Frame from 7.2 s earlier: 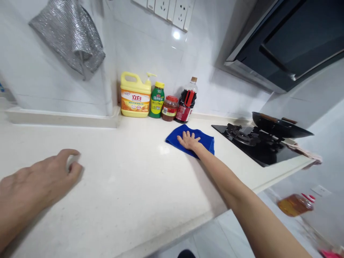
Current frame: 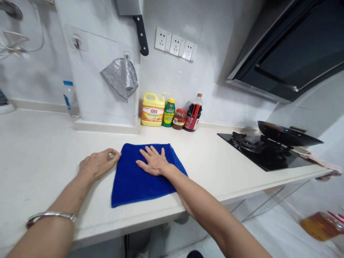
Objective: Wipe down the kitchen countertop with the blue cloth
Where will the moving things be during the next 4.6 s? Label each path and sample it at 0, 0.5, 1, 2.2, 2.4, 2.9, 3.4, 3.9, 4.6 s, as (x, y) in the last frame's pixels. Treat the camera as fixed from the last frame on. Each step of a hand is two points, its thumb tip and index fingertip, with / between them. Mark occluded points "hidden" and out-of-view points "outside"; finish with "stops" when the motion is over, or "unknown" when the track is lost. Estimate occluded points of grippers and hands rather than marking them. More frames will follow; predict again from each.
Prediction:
blue cloth: (147, 173) (183, 175) (185, 186) (158, 145) (159, 143) hidden hidden hidden (192, 173)
right hand: (134, 161)/(140, 150) (173, 164)/(173, 154) (171, 175)/(171, 161) (148, 138)/(152, 133) (149, 135)/(152, 131) unknown

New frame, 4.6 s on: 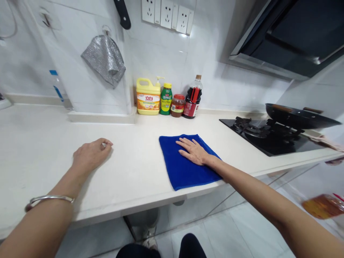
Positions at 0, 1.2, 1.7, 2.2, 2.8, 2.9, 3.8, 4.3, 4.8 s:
blue cloth: (188, 161) (203, 158) (141, 169) (140, 166) (156, 158) (157, 157) (154, 167) (191, 157) (210, 154)
right hand: (179, 151)/(176, 142) (191, 151)/(191, 141) (124, 161)/(133, 147) (127, 156)/(133, 143) (144, 144)/(144, 137) (132, 154)/(134, 142) (126, 167)/(131, 152) (174, 154)/(172, 144) (188, 151)/(188, 141)

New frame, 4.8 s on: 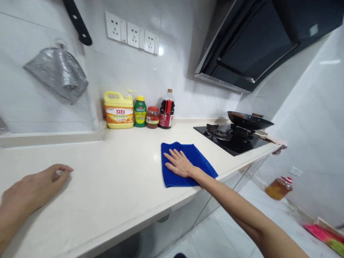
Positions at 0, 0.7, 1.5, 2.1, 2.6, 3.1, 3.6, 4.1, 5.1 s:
blue cloth: (185, 164) (126, 185) (123, 189) (125, 190) (125, 188) (123, 189) (124, 190) (125, 188) (128, 188)
left hand: (65, 171)/(64, 173) (91, 182)/(98, 169) (92, 177)/(97, 170) (96, 176)/(100, 168) (96, 185)/(101, 172) (93, 183)/(97, 174) (93, 183)/(99, 177) (94, 187)/(102, 181) (100, 186)/(105, 181)
right hand: (164, 165)/(163, 154) (91, 196)/(91, 181) (148, 151)/(150, 149) (149, 150)/(149, 148) (151, 147)/(155, 153) (151, 169)/(157, 168) (148, 170)/(142, 158) (158, 170)/(152, 166) (148, 149)/(149, 150)

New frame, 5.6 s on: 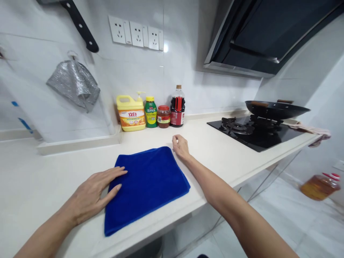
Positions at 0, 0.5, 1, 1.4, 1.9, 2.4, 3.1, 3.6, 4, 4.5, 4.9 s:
blue cloth: (146, 185) (145, 184) (144, 185) (145, 184) (143, 182) (149, 202) (144, 181) (146, 186) (158, 211) (174, 173) (175, 152)
left hand: (119, 189)/(125, 172) (117, 181)/(119, 172) (146, 159)/(146, 156) (139, 159)/(137, 152) (136, 204)/(137, 181) outside/(130, 238) (107, 169)/(104, 155) (140, 191)/(136, 175) (150, 223)/(145, 194) (172, 177)/(165, 163) (172, 154)/(167, 146)
right hand: (174, 138)/(172, 137) (187, 185)/(178, 177) (190, 191)/(178, 184) (190, 196)/(176, 182) (189, 205)/(175, 190) (201, 216)/(190, 214) (173, 150)/(171, 139) (152, 187)/(147, 173) (168, 214)/(159, 193) (182, 173)/(174, 163) (179, 155)/(174, 148)

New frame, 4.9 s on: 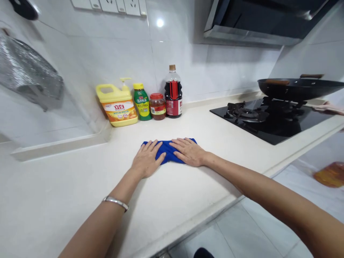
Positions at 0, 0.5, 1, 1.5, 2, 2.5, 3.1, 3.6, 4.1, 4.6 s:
blue cloth: (169, 150) (165, 138) (157, 165) (109, 219) (77, 240) (84, 179) (92, 159) (92, 177) (103, 214) (107, 221)
left hand: (165, 153)/(161, 143) (162, 141)/(159, 134) (152, 171)/(150, 156) (94, 239)/(102, 201) (60, 257)/(79, 212) (71, 185)/(77, 171) (82, 164)/(85, 155) (82, 183)/(85, 169) (88, 231)/(90, 200) (84, 242)/(94, 205)
right hand: (173, 154)/(168, 145) (168, 138)/(165, 132) (165, 168)/(161, 155) (117, 227)/(119, 197) (79, 257)/(82, 218) (86, 182)/(89, 168) (94, 162)/(96, 152) (96, 180)/(98, 165) (109, 219)/(108, 195) (118, 219)/(113, 200)

